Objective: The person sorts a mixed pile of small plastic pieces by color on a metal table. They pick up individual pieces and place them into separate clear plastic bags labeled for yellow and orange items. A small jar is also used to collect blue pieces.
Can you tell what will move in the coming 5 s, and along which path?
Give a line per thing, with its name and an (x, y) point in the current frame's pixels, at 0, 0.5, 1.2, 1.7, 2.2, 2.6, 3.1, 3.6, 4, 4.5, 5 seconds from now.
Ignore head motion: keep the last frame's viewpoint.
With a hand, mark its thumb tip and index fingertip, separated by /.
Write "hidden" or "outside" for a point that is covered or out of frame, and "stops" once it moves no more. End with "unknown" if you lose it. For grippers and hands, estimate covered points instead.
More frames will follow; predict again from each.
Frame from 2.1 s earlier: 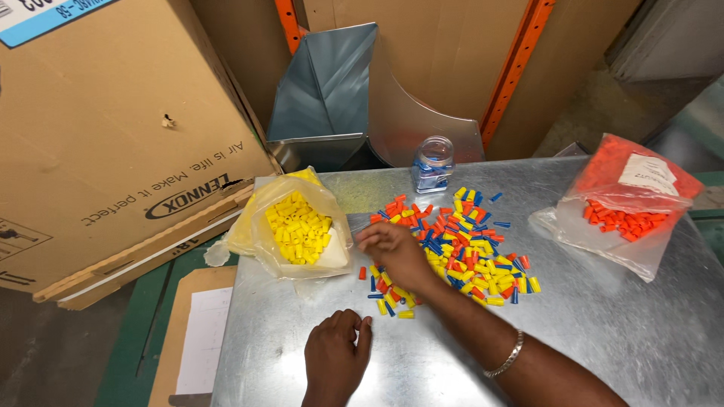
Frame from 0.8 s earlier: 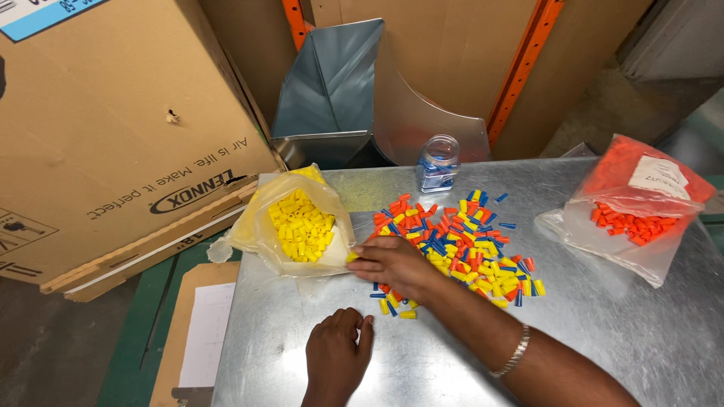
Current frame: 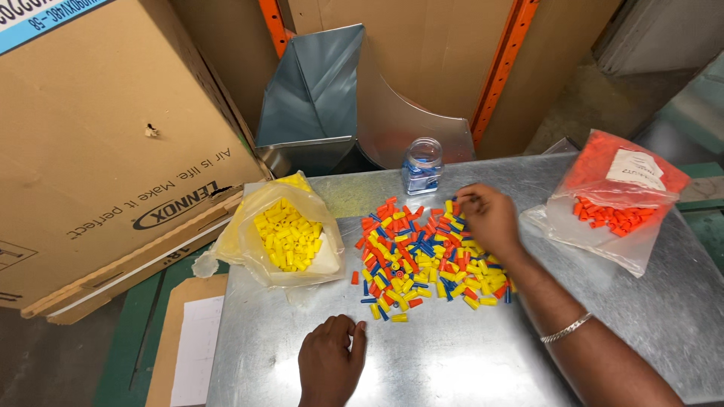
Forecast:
yellow wire connector: (461, 196) (461, 196) (461, 196) (461, 196) (460, 194) (356, 253) hidden hidden hidden hidden hidden
blue wire connector: hidden hidden hidden hidden hidden (458, 201) (458, 201) (461, 200) (447, 143) hidden hidden
right hand: (465, 202)/(456, 195) (489, 201)/(481, 196) (455, 136)/(446, 129) (468, 199)/(452, 191) (467, 196)/(460, 191) (364, 252)/(356, 253) (377, 229)/(364, 231) (460, 198)/(454, 193) (450, 148)/(448, 147) (424, 198)/(419, 201) (416, 215)/(417, 209)

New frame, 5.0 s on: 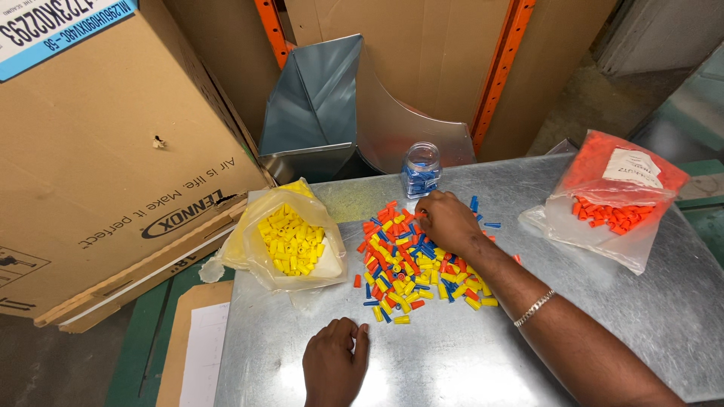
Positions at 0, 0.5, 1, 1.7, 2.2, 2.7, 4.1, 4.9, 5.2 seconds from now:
right hand: (415, 218)/(417, 212) (571, 224)/(565, 220) (577, 220)/(569, 213) (436, 212)/(426, 207) (428, 215)/(425, 209) (603, 216)/(602, 214) (356, 249)/(353, 249) (401, 212)/(386, 197) (401, 217)/(387, 200)

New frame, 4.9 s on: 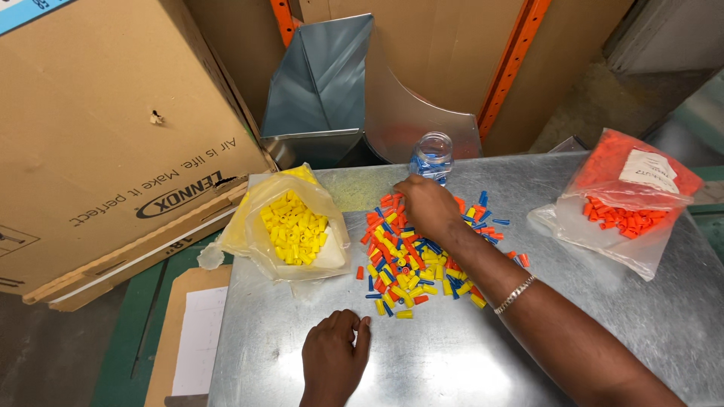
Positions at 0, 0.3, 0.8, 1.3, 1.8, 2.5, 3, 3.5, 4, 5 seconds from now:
orange wire connector: (398, 196) (397, 197) (514, 218) (637, 229) hidden hidden hidden hidden hidden hidden
yellow wire connector: hidden hidden hidden hidden hidden hidden hidden hidden (448, 248) (320, 247)
right hand: (409, 203)/(395, 187) (409, 209)/(395, 191) (514, 225)/(513, 218) (631, 222)/(621, 213) (448, 224)/(435, 214) (439, 225)/(430, 219) (594, 219)/(594, 218) (490, 243)/(480, 228) (448, 258)/(447, 246) (328, 248)/(324, 246)

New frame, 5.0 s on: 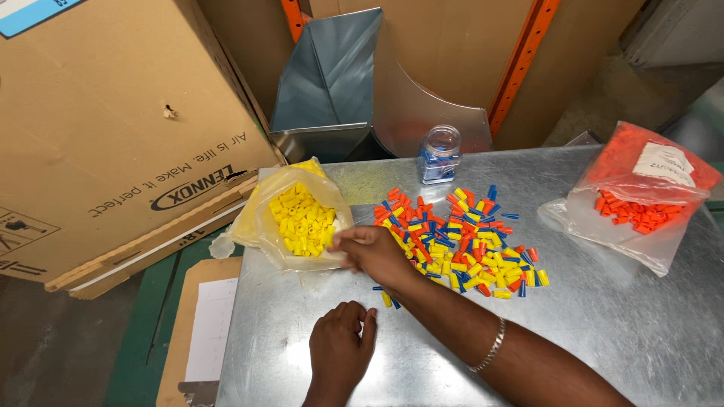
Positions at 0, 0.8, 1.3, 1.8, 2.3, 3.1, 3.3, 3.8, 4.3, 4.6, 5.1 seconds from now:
yellow wire connector: (472, 283) (466, 303) (435, 296) hidden hidden hidden hidden hidden hidden hidden hidden
orange wire connector: (484, 289) (484, 289) (484, 289) (484, 289) (484, 289) (505, 264) (597, 232) hidden hidden hidden hidden
right hand: (336, 240)/(331, 238) (470, 308)/(474, 293) (438, 306)/(441, 303) (348, 252)/(347, 242) (494, 334)/(483, 310) (509, 280)/(508, 272) (603, 229)/(611, 231) (543, 245)/(545, 236) (476, 264)/(477, 246) (470, 253)/(469, 234) (623, 227)/(631, 217)

